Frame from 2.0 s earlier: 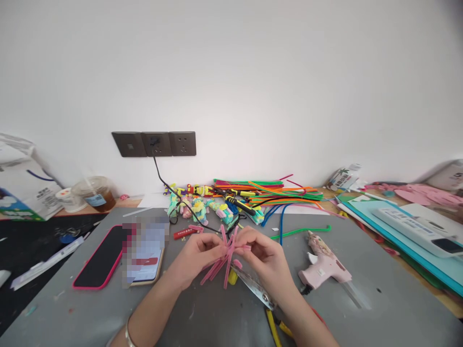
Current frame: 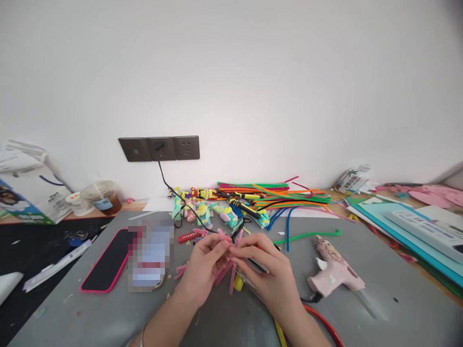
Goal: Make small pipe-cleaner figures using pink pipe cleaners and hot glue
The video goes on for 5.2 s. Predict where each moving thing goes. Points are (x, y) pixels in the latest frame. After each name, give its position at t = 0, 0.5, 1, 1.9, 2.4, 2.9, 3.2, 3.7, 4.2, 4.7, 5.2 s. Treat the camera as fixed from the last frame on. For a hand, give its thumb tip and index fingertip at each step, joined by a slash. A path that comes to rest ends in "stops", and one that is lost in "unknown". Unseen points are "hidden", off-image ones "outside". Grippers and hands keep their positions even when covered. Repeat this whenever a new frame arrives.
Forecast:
pink pipe-cleaner figure: (230, 246) (238, 258) (246, 280) (239, 254) (254, 235) (258, 238) (257, 237) hidden hidden hidden hidden
pink pipe-cleaner figure: hidden hidden hidden hidden hidden hidden hidden hidden (249, 240) (271, 244) (258, 251)
left hand: (231, 242)/(228, 244) (242, 257)/(234, 255) (255, 289)/(226, 271) (236, 254)/(238, 262) (238, 279)/(229, 288) (230, 267)/(227, 280) (238, 281)/(234, 294) (237, 288)/(233, 295) (219, 262)/(217, 268) (199, 229)/(199, 232) (226, 251)/(226, 252)
right hand: (235, 253)/(232, 257) (237, 262)/(240, 269) (244, 286)/(250, 291) (242, 252)/(243, 260) (258, 233)/(256, 235) (266, 227)/(260, 233) (264, 233)/(258, 237) (256, 239)/(253, 242) (230, 259)/(234, 268) (248, 245)/(250, 249) (236, 248)/(238, 255)

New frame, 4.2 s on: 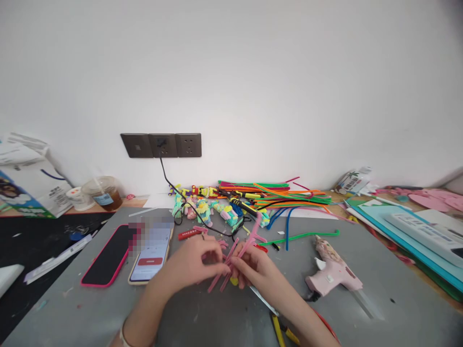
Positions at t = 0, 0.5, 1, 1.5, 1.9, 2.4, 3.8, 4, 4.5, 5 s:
pink pipe-cleaner figure: (250, 238) (271, 243) (258, 249) (259, 254) (256, 257) (263, 244) (257, 254) (256, 252) (254, 265) (250, 262)
left hand: (219, 259)/(216, 265) (199, 226)/(199, 230) (226, 248)/(226, 249) (228, 249)/(227, 252) (233, 255)/(229, 256) (221, 243)/(219, 235) (248, 266)/(245, 263) (243, 258)/(243, 260) (236, 246)/(234, 243) (236, 243)/(228, 244)
right hand: (230, 256)/(234, 265) (249, 243)/(249, 247) (237, 245)/(239, 252) (240, 253)/(241, 255) (244, 264)/(247, 267) (244, 253)/(249, 259) (251, 253)/(260, 254) (251, 250)/(258, 253) (243, 255)/(246, 265) (244, 254)/(240, 261)

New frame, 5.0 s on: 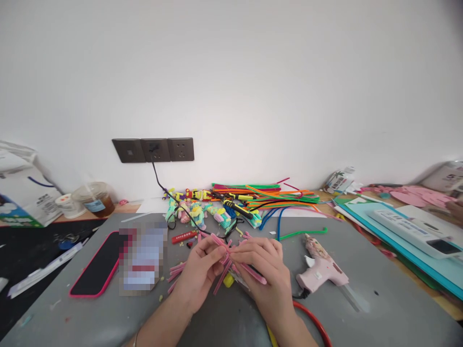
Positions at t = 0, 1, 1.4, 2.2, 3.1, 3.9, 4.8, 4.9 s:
pink pipe-cleaner figure: (240, 263) (246, 270) (245, 253) (235, 257) (249, 294) (239, 268) (248, 241) (248, 241)
left hand: (226, 245)/(220, 246) (249, 295)/(229, 278) (235, 264)/(238, 267) (234, 251)/(230, 266) (259, 301)/(255, 312) (239, 272)/(240, 285) (188, 236)/(190, 241) (188, 237)/(190, 240)
right hand: (234, 255)/(231, 262) (240, 278)/(247, 276) (240, 255)/(251, 256) (241, 258)/(236, 270) (247, 288)/(251, 285) (237, 259)/(242, 269) (260, 252)/(251, 239) (262, 250)/(254, 241)

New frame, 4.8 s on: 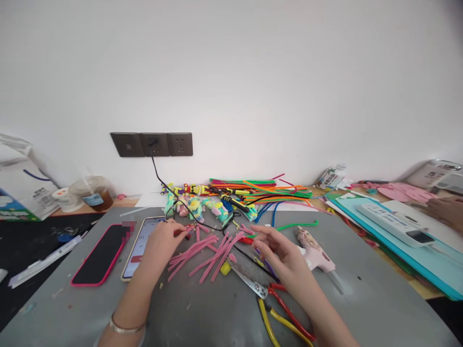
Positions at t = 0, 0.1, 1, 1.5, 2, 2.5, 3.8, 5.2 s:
pink pipe-cleaner figure: hidden hidden (223, 245) (246, 239) (251, 234) (244, 241) (240, 240) (234, 244)
left hand: (187, 229)/(188, 234) (187, 230)/(188, 233) (216, 242)/(214, 251) (196, 235)/(197, 241) (219, 245)/(219, 246) (224, 242)/(224, 243) (218, 242)/(214, 244) (234, 260)/(226, 271)
right hand: (255, 242)/(247, 231) (258, 241)/(250, 233) (227, 235)/(210, 249) (231, 236)/(229, 240) (237, 230)/(234, 236) (229, 237)/(230, 245) (235, 240)/(233, 248) (235, 244)/(232, 245)

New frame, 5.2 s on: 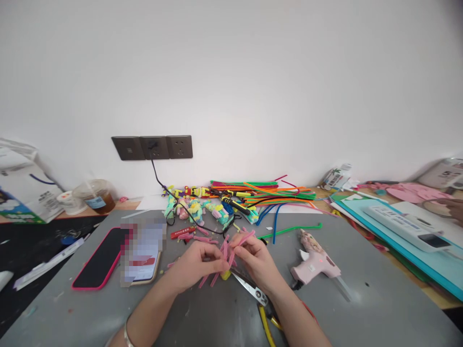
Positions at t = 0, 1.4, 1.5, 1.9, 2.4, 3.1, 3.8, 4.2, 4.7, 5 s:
pink pipe-cleaner figure: (233, 248) (234, 243) (234, 243) (236, 246) (231, 257) (233, 263) (240, 256) (239, 254) (238, 239) (238, 240)
left hand: (233, 264)/(225, 275) (221, 255)/(224, 263) (221, 254)/(224, 263) (229, 247)/(225, 248) (227, 245)/(226, 245) (232, 260)/(221, 252) (238, 265)/(230, 265) (235, 263)/(237, 272) (213, 248)/(217, 254) (191, 237)/(192, 238)
right hand: (234, 248)/(231, 248) (231, 242)/(232, 239) (231, 242)/(232, 239) (231, 245)/(238, 246) (229, 255)/(228, 263) (233, 269)/(234, 273) (240, 256)/(246, 250) (241, 249)/(244, 254) (242, 242)/(241, 242) (242, 240)/(237, 236)

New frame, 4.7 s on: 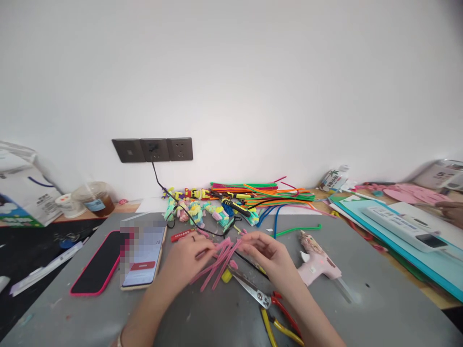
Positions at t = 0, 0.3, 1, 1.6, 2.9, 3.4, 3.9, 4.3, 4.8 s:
pink pipe-cleaner figure: hidden hidden (202, 257) (245, 248) (241, 250) (237, 254) (240, 251) (232, 245) (231, 256)
left hand: (214, 250)/(218, 257) (192, 239)/(193, 241) (211, 236)/(207, 246) (199, 237)/(199, 242) (221, 248)/(220, 252) (224, 259)/(222, 263) (221, 242)/(219, 246) (230, 257)/(221, 268) (232, 281)/(226, 291)
right hand: (244, 244)/(242, 244) (243, 242)/(238, 238) (213, 262)/(210, 262) (226, 242)/(230, 247) (230, 252)/(229, 255) (234, 268)/(231, 272) (227, 250)/(230, 253) (230, 247)/(229, 248) (230, 260)/(231, 250)

